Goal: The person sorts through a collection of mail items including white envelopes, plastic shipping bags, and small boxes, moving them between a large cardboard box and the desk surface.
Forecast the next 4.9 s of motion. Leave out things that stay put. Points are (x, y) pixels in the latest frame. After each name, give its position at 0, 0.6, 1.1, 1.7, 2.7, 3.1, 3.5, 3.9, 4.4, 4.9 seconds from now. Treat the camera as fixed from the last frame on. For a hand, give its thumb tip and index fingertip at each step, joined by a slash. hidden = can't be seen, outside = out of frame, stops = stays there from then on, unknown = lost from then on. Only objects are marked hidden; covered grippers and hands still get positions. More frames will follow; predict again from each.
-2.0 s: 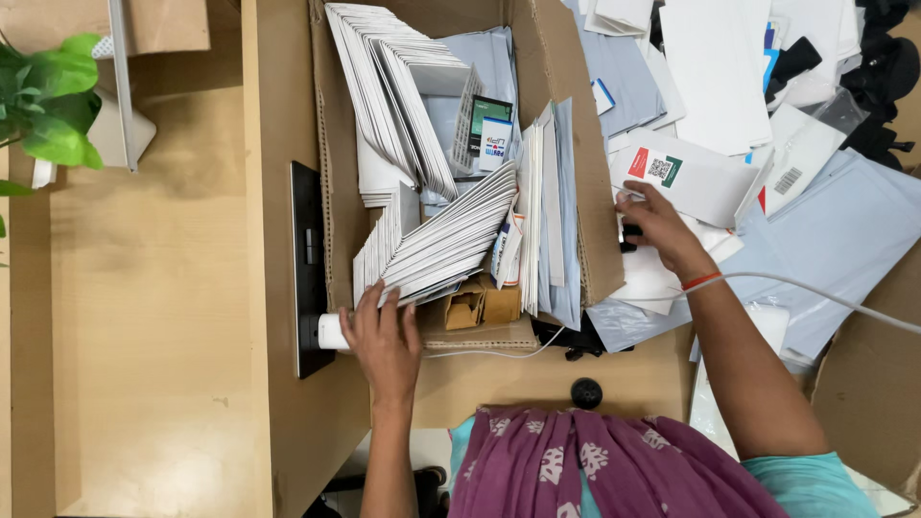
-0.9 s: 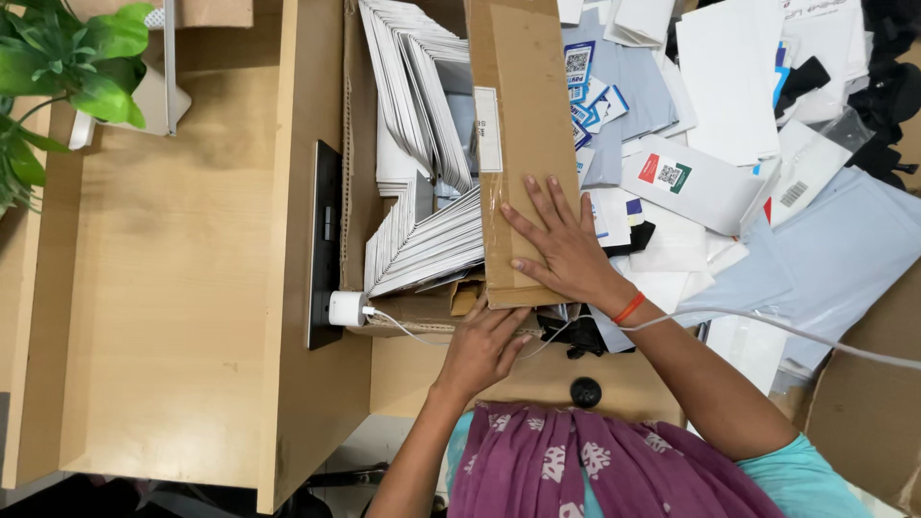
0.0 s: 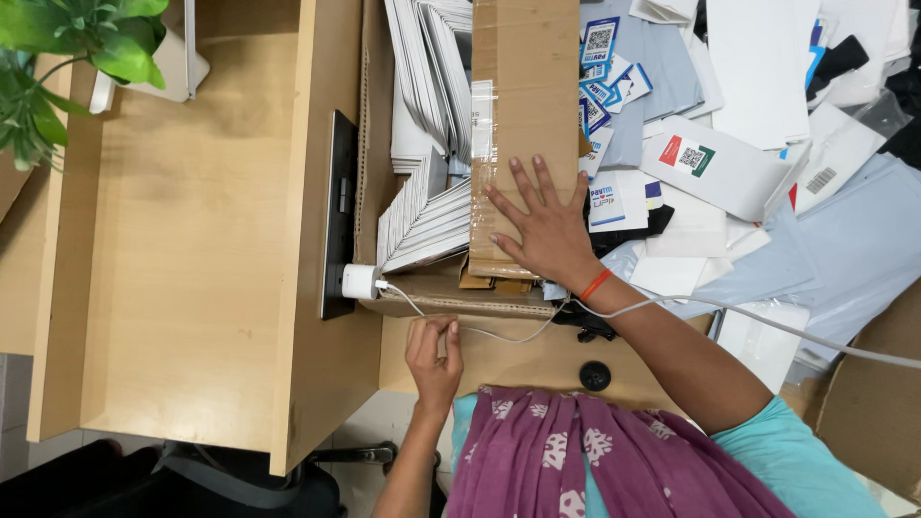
cardboard box filled with white stands: (468, 151) (454, 169) (464, 166) (485, 150) (464, 156) (454, 157) (364, 306) (347, 304) hidden hidden
large open cardboard box with torn edges: (878, 403) (878, 403) (878, 403) outside (843, 203) (772, 113) (452, 155) (423, 183) (403, 149) (412, 133)
left hand: (449, 324)/(450, 319) (420, 322)/(413, 311) (556, 287)/(522, 226) (575, 287)/(531, 223) (563, 286)/(521, 223) (556, 287)/(512, 224) (535, 291)/(522, 258) (518, 302)/(515, 263) (517, 297)/(511, 271) (532, 294)/(528, 278)
right hand: (493, 236)/(487, 187) (492, 233)/(486, 186) (513, 223)/(493, 185) outside unknown

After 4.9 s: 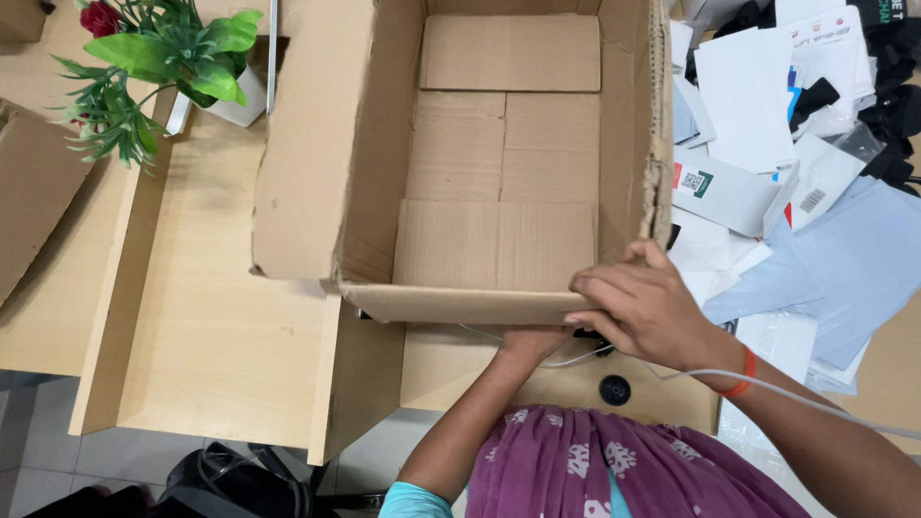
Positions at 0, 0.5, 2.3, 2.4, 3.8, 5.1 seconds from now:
large open cardboard box with torn edges: (497, 158) (504, 157) (463, 169) (465, 168) (479, 172) (479, 172)
white stand with red and green QR sticker: (724, 193) (724, 193) (724, 193) (724, 193) (715, 136) (748, 60)
left hand: (578, 308)/(572, 294) (573, 327)/(565, 306) (580, 376)/(604, 386) (640, 381)/(666, 388) (742, 106)/outside (775, 78)/outside
right hand: (573, 320)/(585, 292) (579, 314)/(594, 290) (806, 173)/(800, 163) (831, 178)/(842, 158) outside (749, 140)/(793, 119)

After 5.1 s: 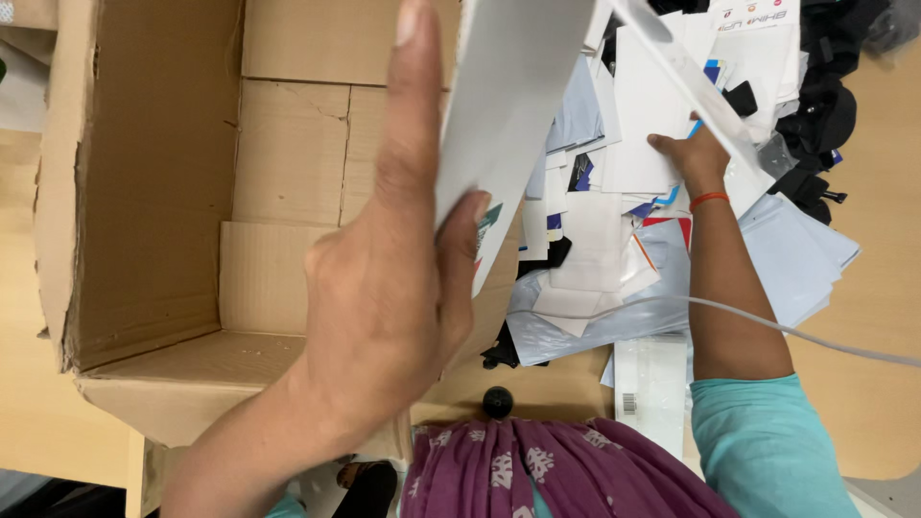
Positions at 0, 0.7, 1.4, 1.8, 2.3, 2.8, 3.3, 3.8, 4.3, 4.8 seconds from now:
white stand with red and green QR sticker: (511, 129) (595, 180) (540, 222) stops
stack of long white envelopes: (648, 108) (660, 98) (654, 185) (678, 205) (665, 179) (487, 255) (257, 164) (309, 129) (287, 124) (347, 279)
left hand: (461, 201)/(389, 74) (562, 247)/(567, 171) (611, 215)/(578, 187) (645, 224)/(613, 204) (634, 225)/(599, 173) (501, 333)/(444, 267) (275, 171)/(205, 91) (302, 153)/(271, 89) (272, 148)/(264, 79) (340, 269)/(382, 247)
right hand: (653, 142)/(699, 120) (641, 147)/(670, 152) (660, 238)/(675, 229) (677, 259)/(689, 240) (724, 251)/(694, 201) (596, 265)/(580, 226) (325, 172)/(323, 62) (353, 149)/(357, 123) (301, 101)/(314, 42) (319, 80)/(325, 44)

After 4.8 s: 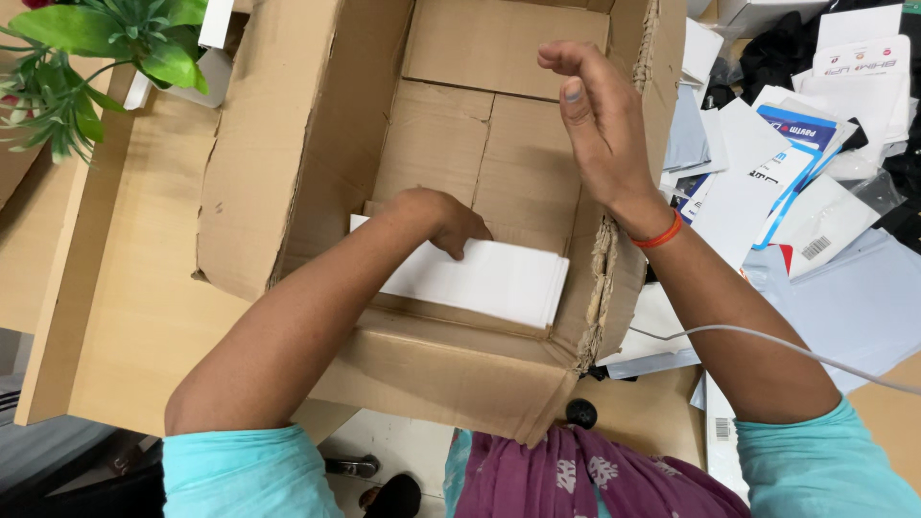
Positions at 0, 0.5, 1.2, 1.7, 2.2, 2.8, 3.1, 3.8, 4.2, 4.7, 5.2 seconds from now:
bunch of blue Paytm cards and white sheets: (766, 176) (766, 176) (758, 191) (759, 187) (831, 242) (784, 289) (773, 307) (735, 329) (750, 370) (748, 379) (799, 371)
left hand: (456, 263)/(491, 249) (457, 285)/(506, 269) (692, 392)/(740, 334) (732, 406)/(756, 350) (728, 304)/(730, 268) (726, 319)/(692, 263) (700, 299)/(689, 276) (701, 291)/(695, 274) (709, 323)/(709, 318) (713, 330)/(707, 322) (739, 354)/(736, 317)
right hand: (570, 82)/(550, 53) (562, 98)/(539, 82) (787, 188)/(824, 180) (734, 183)/(798, 160) (827, 234)/(877, 201) (841, 273)/(833, 249) (834, 297)/(830, 272) (809, 312)/(770, 285) (884, 308)/(814, 251) (870, 312)/(805, 264) (918, 343)/(883, 266)

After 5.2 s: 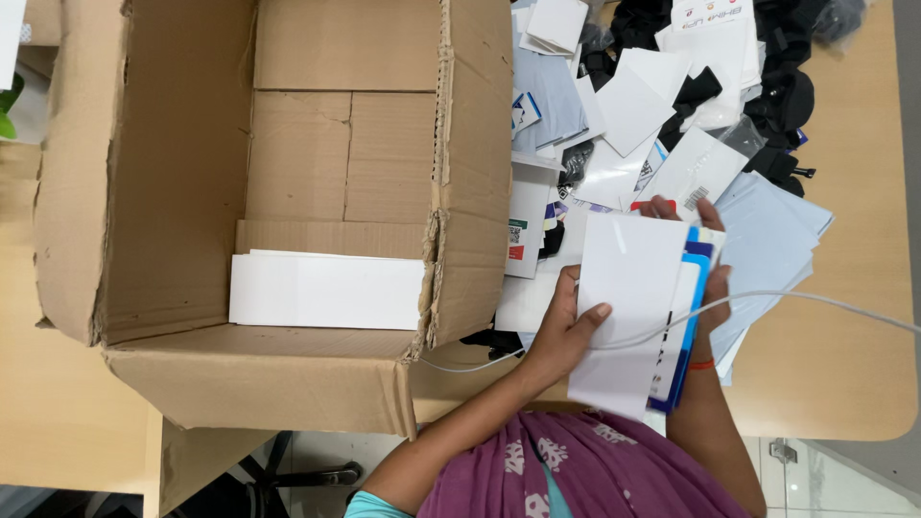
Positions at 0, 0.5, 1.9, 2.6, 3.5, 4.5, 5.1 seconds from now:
bunch of blue Paytm cards and white sheets: (636, 314) (543, 318) (329, 282) (316, 290) stops
stack of pale blue plastic shipping bags: (763, 252) (763, 252) (763, 252) (763, 252) (763, 252) (717, 255) (816, 240)
single pale blue plastic shipping bag: (586, 285) (586, 285) (586, 285) (596, 287) (597, 296) (523, 322) (523, 322)
left hand: (606, 307)/(601, 272) (519, 335)/(475, 289) (341, 271)/(384, 228) (361, 260)/(381, 170) (599, 409)/(618, 378) (601, 408)/(611, 373) (549, 512)/(593, 463)
right hand: (724, 269)/(700, 201) (672, 286)/(613, 242) (578, 218)/(584, 195) (611, 246)/(633, 225) (640, 252)/(651, 234) (707, 266)/(767, 253) outside/(918, 181)

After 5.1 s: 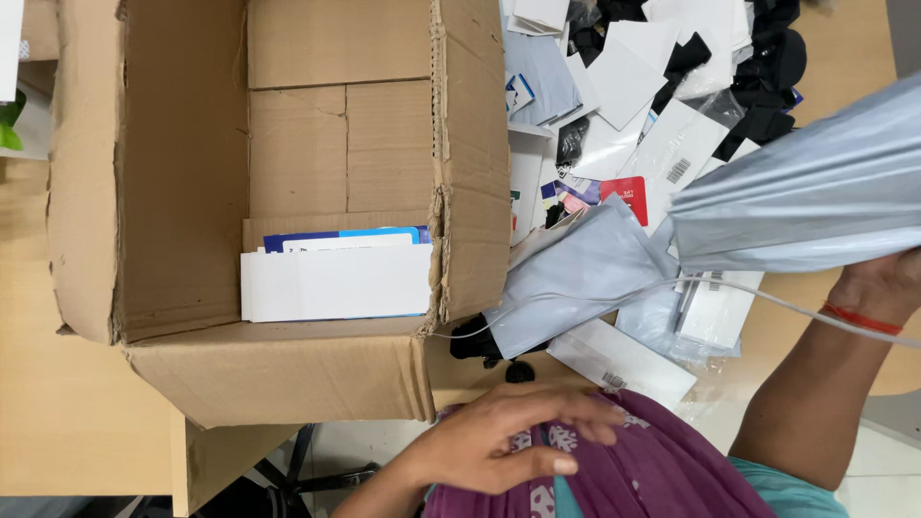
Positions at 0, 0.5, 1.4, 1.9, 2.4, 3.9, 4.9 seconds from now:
stack of pale blue plastic shipping bags: (813, 194) (690, 140) (337, 72) (318, 84) (313, 91) (329, 122) (309, 122)
left hand: (574, 469)/(613, 420) (599, 148)/(555, 6) (269, 61)/outside (301, 134)/(241, 59) (316, 138)/(260, 76) (335, 140)/(313, 96) (365, 188)/(357, 129)
right hand: outside/(909, 127) (750, 128)/(715, 89) outside (338, 100)/(348, 5) (326, 113)/(335, 10) (342, 107)/outside (513, 38)/(508, 7)

